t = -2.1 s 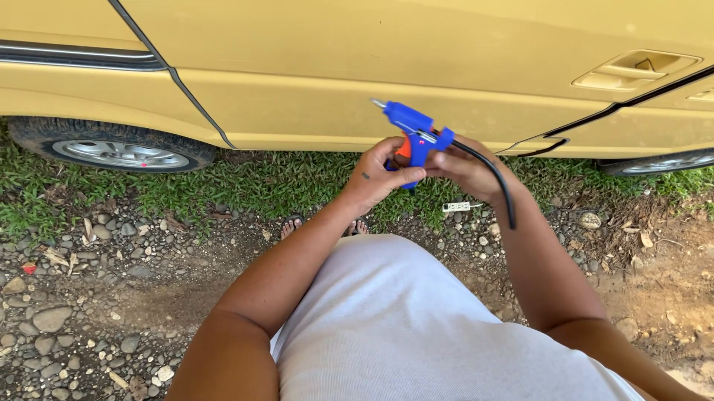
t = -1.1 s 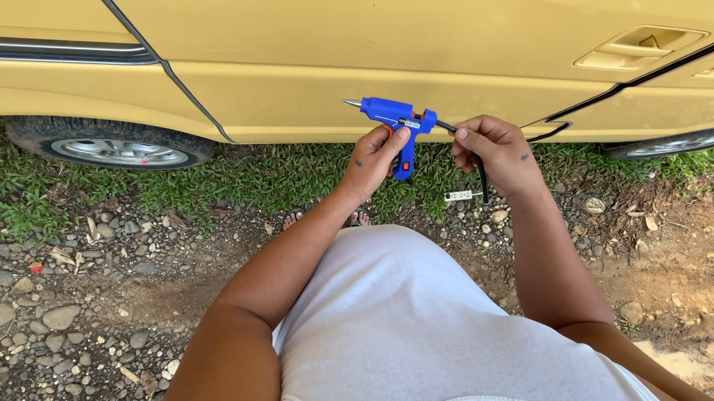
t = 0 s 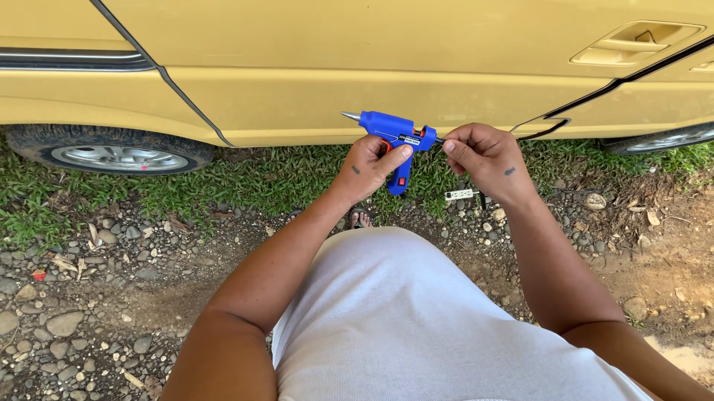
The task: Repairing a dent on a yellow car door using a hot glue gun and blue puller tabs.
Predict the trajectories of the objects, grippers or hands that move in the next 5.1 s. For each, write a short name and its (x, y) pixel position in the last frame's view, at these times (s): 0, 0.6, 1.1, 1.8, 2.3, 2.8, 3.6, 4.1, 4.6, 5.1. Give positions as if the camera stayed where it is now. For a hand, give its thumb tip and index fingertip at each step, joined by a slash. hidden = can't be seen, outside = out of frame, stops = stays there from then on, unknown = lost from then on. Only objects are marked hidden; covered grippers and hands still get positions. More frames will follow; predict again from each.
blue hot glue gun with black glue stick: (396, 134) (392, 136) (392, 138) (390, 134) (389, 139) (386, 139) (386, 141) (395, 125) (377, 146) (403, 130)
left hand: (408, 150)/(407, 152) (405, 154)/(404, 159) (405, 156)/(404, 161) (402, 150)/(402, 153) (407, 155)/(405, 162) (404, 155)/(406, 153) (404, 158)/(401, 159) (411, 138)/(413, 146) (383, 172)/(393, 162) (360, 168)/(361, 144)
right hand: (448, 143)/(447, 147) (442, 146)/(440, 149) (439, 147)/(437, 149) (447, 146)/(437, 151) (443, 149)/(437, 155) (437, 150)/(430, 152) (433, 150)/(429, 156) (420, 179)/(428, 153) (423, 158)/(411, 156) (399, 166)/(395, 153)

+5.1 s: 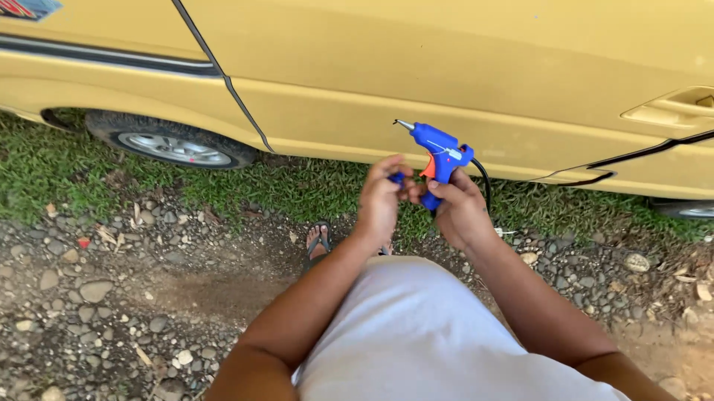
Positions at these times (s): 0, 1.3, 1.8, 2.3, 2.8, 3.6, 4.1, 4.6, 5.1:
blue hot glue gun with black glue stick: (442, 149) (480, 159) (472, 160) (478, 157) (478, 158) (476, 163) (475, 162) (480, 161) (481, 159)
round blue puller tab: (396, 178) (410, 147) (409, 142) (414, 143) (418, 142) stops
left hand: (395, 182)/(399, 159) (404, 151)/(412, 138) (405, 144)/(410, 136) (409, 147)/(414, 138) (413, 144)/(419, 135) (412, 145)/(418, 137) (411, 143)/(415, 134) (414, 146)/(419, 138) (416, 147)/(421, 138)
right hand: (434, 184)/(431, 171) (467, 183)/(459, 164) (466, 180)/(459, 169) (470, 177)/(462, 163) (469, 177)/(462, 165) (467, 184)/(465, 175) (468, 179)/(463, 181) (468, 181)/(469, 174) (471, 180)/(472, 178)

